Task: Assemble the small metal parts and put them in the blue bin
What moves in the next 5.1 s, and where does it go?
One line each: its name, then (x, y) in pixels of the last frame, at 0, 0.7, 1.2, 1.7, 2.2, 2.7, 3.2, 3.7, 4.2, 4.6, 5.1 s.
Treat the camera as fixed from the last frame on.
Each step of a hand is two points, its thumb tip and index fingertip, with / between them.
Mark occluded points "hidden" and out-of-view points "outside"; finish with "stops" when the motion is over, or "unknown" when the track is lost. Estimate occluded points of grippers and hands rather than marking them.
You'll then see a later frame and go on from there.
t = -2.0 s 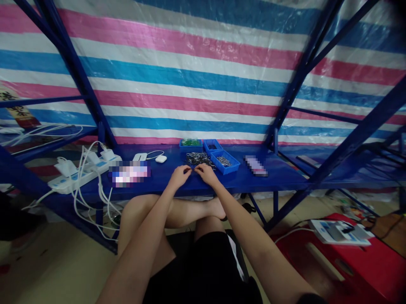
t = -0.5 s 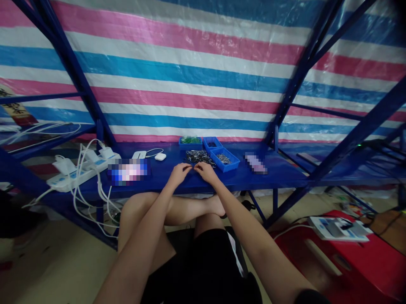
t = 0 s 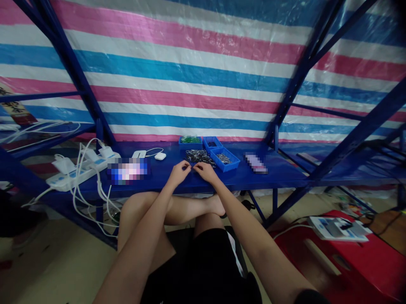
small metal part: (193, 167) (193, 168) (193, 168) (195, 155) hidden hidden hidden hidden hidden hidden hidden
right hand: (194, 168)/(193, 169) (195, 168)/(193, 169) (195, 167)/(193, 167) (197, 156)/(196, 156) (197, 158)/(196, 157) (190, 160)/(189, 160) (191, 160)/(190, 160) (197, 169)/(196, 169) (197, 171)/(194, 171) (202, 171)/(197, 170) (201, 169)/(195, 168)

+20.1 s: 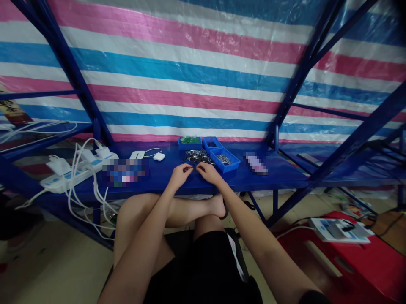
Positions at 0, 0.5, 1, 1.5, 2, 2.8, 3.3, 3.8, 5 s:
small metal part: (195, 168) (196, 168) (197, 153) hidden hidden hidden hidden hidden hidden
right hand: (198, 169)/(196, 170) (198, 169)/(196, 170) (200, 153)/(200, 153) (203, 156)/(202, 156) (195, 163)/(196, 164) (195, 172)/(194, 172) (196, 169)/(193, 166) stops

